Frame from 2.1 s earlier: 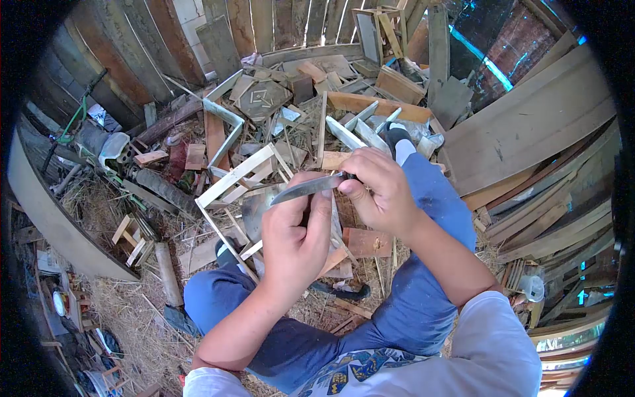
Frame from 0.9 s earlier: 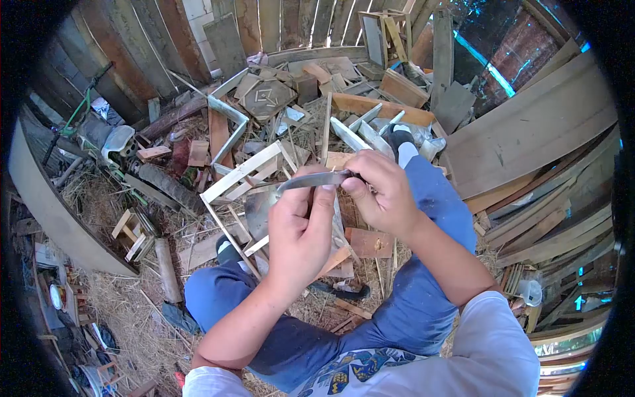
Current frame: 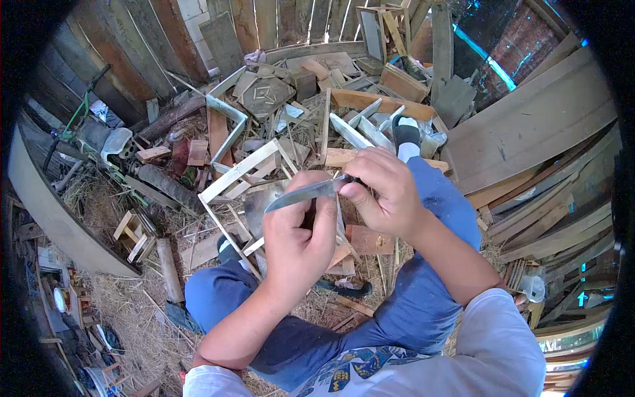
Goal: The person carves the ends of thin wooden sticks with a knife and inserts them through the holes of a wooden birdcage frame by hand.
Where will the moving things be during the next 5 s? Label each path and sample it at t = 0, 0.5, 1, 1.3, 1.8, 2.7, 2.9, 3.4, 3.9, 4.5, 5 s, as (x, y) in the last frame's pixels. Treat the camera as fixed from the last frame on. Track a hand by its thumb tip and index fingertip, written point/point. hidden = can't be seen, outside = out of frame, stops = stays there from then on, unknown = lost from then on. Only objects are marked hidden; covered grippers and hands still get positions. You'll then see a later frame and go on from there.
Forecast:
knife with dark handle: (316, 190) (360, 153) (333, 200) (349, 146) (336, 193) (329, 194) (326, 195) (340, 159) (322, 182) (316, 187) (354, 124)
thin wooden stick: (335, 177) (342, 183) (351, 183) (361, 192) (350, 179) (343, 178) (341, 180) (333, 182) hidden hidden (333, 179)
left hand: (329, 195)/(334, 188) (334, 197)/(338, 197) (343, 201)/(349, 198) (351, 204)/(355, 203) (344, 196)/(353, 192) (339, 193)/(345, 192) (339, 197)/(346, 194) (332, 195)/(340, 201) (329, 194)/(336, 196) (332, 191)/(340, 190) (332, 187)/(336, 195)
right hand: (337, 195)/(348, 178) (369, 160)/(373, 157) (349, 202)/(360, 185) (361, 173)/(367, 168) (355, 195)/(366, 180) (350, 196)/(362, 182) (349, 198)/(361, 184) (360, 168)/(367, 164) (346, 185)/(357, 177) (344, 193)/(357, 183) (372, 141)/(376, 146)

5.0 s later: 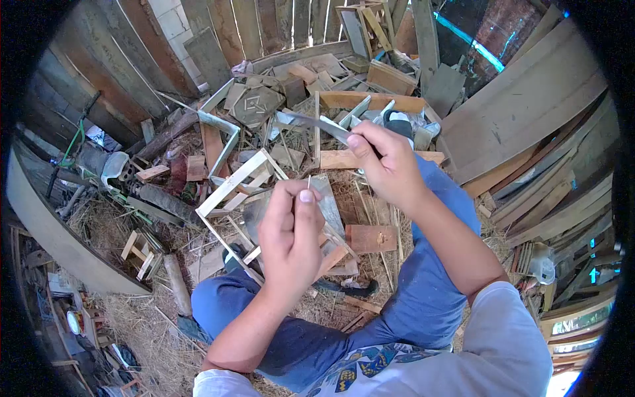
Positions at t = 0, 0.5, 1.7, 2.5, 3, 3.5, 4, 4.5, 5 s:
knife with dark handle: (329, 127) (313, 151) (342, 196) hidden hidden hidden hidden (336, 231) hidden
thin wooden stick: (309, 184) (302, 176) (286, 245) (283, 184) (327, 135) (335, 84) (375, 84) (375, 90) (343, 108)
wooden birdcage frame: (262, 212) (262, 212) (262, 212) (262, 212) (262, 212) (262, 212) (262, 212) (278, 226) (300, 192)
left hand: (308, 192)/(313, 199) (299, 179)/(305, 184) (265, 169)/(272, 174) (231, 162)/(240, 159) (234, 166)/(233, 163) (234, 161)/(227, 153) (310, 191)/(289, 196) (309, 199)/(296, 214) (226, 167)/(234, 181)
right hand: (348, 142)/(354, 145) (331, 162)/(337, 161) (348, 207)/(347, 206) (333, 176)/(328, 173) (285, 152)/(279, 147) (299, 104)/(295, 107) (343, 98)/(337, 104) (339, 113)/(338, 121) (328, 121)/(329, 136)

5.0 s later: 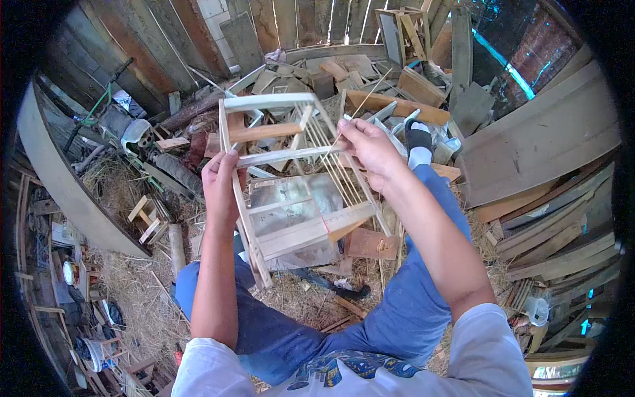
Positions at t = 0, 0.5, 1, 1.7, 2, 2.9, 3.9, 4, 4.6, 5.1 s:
thin wooden stick: (357, 110) (359, 113) (357, 119) (354, 113) (349, 110) (368, 151) (337, 162) (336, 161) (328, 148) (317, 137)
wooden birdcage frame: (298, 184) (302, 179) (305, 180) (297, 166) (293, 156) (290, 164) (299, 166) (300, 167) (303, 163) (308, 159)
left hand: (235, 150)/(241, 164) (238, 148)/(251, 161) (265, 159)/(265, 166) (260, 150)/(262, 157) (248, 161)/(258, 163) (258, 216)/(253, 199) (283, 234)/(276, 211) (283, 233)/(277, 211) (266, 216)/(273, 209) (280, 210)/(283, 207)
right hand: (341, 120)/(339, 135) (344, 120)/(341, 130) (344, 127)/(341, 134) (334, 130)/(336, 141) (329, 134)/(335, 144) (324, 187)/(319, 186) (292, 221)/(289, 214) (292, 221)/(289, 214) (288, 216)/(288, 211) (290, 211)/(290, 204)

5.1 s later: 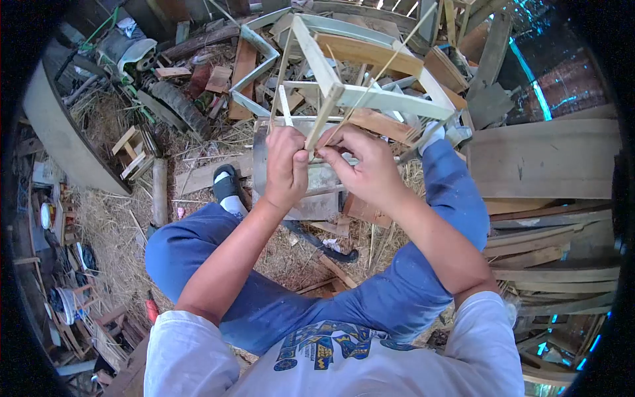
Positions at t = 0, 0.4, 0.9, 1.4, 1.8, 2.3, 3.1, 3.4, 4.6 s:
thin wooden stick: (375, 80) (367, 78) (354, 65) (366, 74) (369, 77) (369, 71) (377, 68) (439, 104) (402, 179)
wooden birdcage frame: (352, 101) (360, 104) (367, 101) (382, 104) (386, 105) (388, 106) (388, 108) (382, 107) (325, 120)
left hand: (312, 151)/(311, 148) (313, 143)/(307, 148) (311, 139)/(306, 144) (319, 134)/(314, 138) (317, 127)/(309, 136) (317, 128)/(310, 136) (321, 133)/(311, 140) (324, 135)/(314, 139) (267, 181)/(254, 174)
right hand: (324, 154)/(325, 145) (324, 151)/(327, 144) (321, 153)/(324, 145) (327, 147)/(333, 140) (336, 137)/(341, 133) (337, 139)/(342, 134) (330, 146)/(329, 137) (344, 133)/(341, 131) (337, 197)/(338, 194)

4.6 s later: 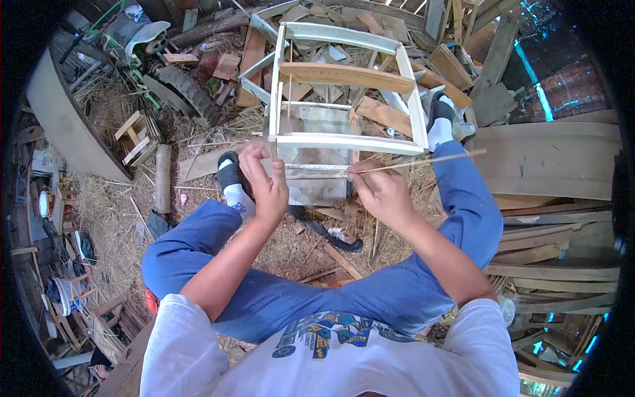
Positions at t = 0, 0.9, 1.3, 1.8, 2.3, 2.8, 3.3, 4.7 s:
thin wooden stick: (417, 163) (388, 241) (386, 241) (389, 238) (388, 236) (395, 234) (395, 233) (389, 250)
wooden birdcage frame: (342, 104) (348, 141) (347, 141) (345, 142) (343, 143) (342, 143) (342, 151) (339, 169)
left hand: (283, 161)/(269, 155) (315, 192)/(320, 190) (323, 192)/(327, 188) (330, 193)/(334, 194) (331, 192)/(338, 191) stops
right hand: (353, 179)/(354, 176) (345, 213)/(351, 204) (350, 212)/(353, 205) (349, 212)/(356, 201) (354, 211)/(356, 202) (354, 210)/(364, 199) (348, 210)/(356, 204) (346, 208)/(344, 221)

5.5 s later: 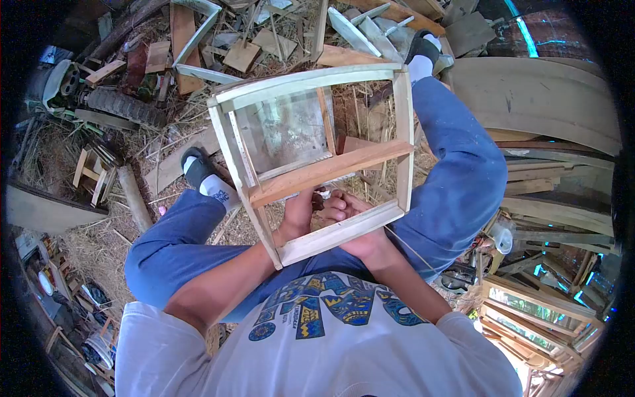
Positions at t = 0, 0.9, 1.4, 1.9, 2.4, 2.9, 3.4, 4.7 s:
thin wooden stick: (391, 233) (369, 241) (372, 242) (375, 242) (370, 239) (372, 241) (375, 243) (378, 241)
wooden birdcage frame: (316, 162) (312, 167) (308, 172) (306, 174) (309, 167) (310, 171) (308, 175) (313, 161)
left hand: (312, 178)/(318, 181) (317, 179)/(333, 198) (315, 183)/(326, 186) (315, 183)/(325, 185) (317, 183)/(331, 193) (314, 183)/(323, 190) (316, 184)/(322, 187) (311, 179)/(318, 187)
right hand: (344, 191)/(341, 196) (340, 188)/(340, 198) (341, 186)/(342, 198) (345, 170)/(348, 182) (338, 182)/(341, 195) (340, 184)/(341, 200) (382, 93)/(382, 103) (346, 196)/(338, 198)

